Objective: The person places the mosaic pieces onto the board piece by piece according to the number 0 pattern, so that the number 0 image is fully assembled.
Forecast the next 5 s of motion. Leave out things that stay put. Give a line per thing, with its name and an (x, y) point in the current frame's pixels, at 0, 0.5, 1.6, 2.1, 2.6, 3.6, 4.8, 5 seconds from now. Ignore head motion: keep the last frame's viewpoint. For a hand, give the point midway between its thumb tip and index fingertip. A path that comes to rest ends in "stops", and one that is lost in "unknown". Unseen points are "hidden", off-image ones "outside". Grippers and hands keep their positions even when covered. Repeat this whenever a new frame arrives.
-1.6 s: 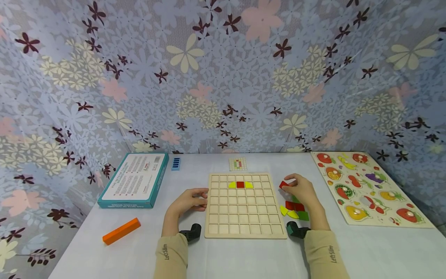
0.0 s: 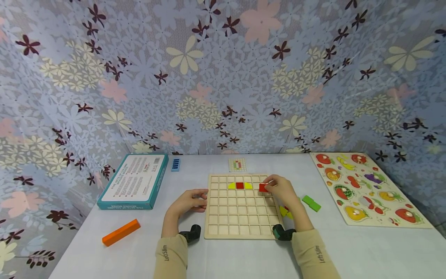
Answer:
red square mosaic tile: (263, 188) (257, 191) (251, 195) stops
right hand: (270, 184) (264, 189) (259, 192) (259, 192) (261, 191) (263, 192) (283, 197) (285, 199)

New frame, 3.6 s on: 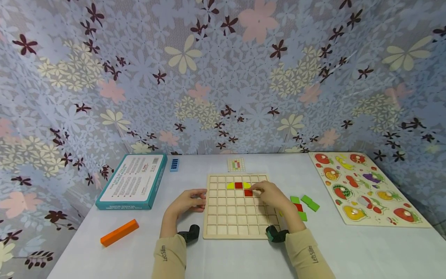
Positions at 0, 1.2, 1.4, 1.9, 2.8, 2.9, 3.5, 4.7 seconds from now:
red square mosaic tile: (287, 206) (287, 206) (287, 206) (287, 204) (286, 198) (286, 195) (280, 194) (266, 191)
right hand: (262, 191) (281, 196) (284, 199) (286, 203) (285, 194) (285, 193) (283, 191) (271, 187)

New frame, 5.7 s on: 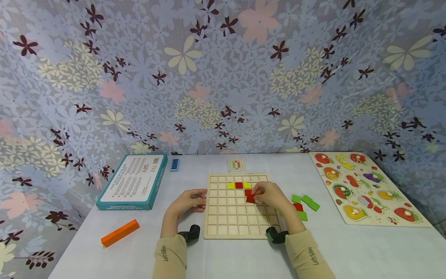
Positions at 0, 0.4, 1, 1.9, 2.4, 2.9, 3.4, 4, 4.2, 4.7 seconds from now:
right hand: (259, 195) (258, 196) (257, 198) (261, 194) (268, 192) (277, 190) (286, 191) (303, 202) (307, 206) (308, 209)

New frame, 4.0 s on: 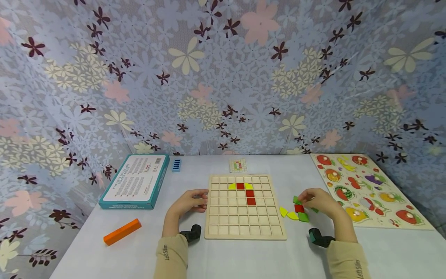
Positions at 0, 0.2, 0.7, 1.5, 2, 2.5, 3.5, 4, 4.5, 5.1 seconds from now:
red square mosaic tile: (300, 208) (300, 208) (299, 208) (297, 209) (297, 209) (298, 195) (282, 191) (267, 191) (261, 192) (256, 200)
right hand: (305, 203) (308, 207) (309, 210) (301, 209) (301, 209) (300, 197) (285, 190) (271, 189) (265, 191) (262, 196)

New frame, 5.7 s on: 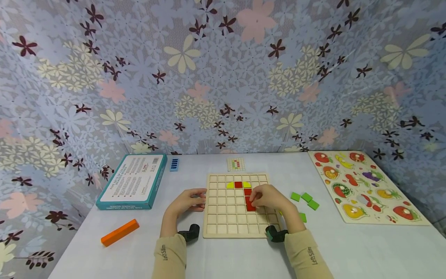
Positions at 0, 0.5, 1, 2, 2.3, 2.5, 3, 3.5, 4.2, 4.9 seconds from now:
yellow quarter-circle mosaic tile: (281, 210) (281, 210) (281, 210) (281, 210) (281, 210) (281, 210) (280, 208) (280, 207) (280, 198) (272, 197)
right hand: (257, 202) (256, 205) (257, 203) (274, 202) (279, 206) (280, 206) (282, 207) (283, 208) (282, 200) (274, 191)

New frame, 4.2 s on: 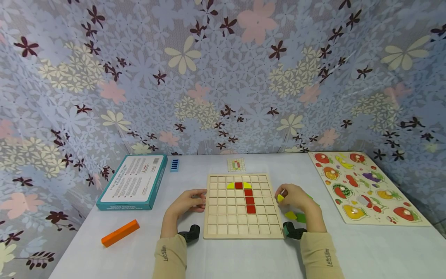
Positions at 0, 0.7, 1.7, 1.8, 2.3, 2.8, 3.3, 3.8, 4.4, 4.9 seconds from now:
yellow quarter-circle mosaic tile: (280, 198) (272, 197) (263, 203) (261, 204) (256, 208) (254, 215) (251, 216) stops
right hand: (282, 201) (275, 192) (265, 200) (265, 201) (262, 206) (261, 212) stops

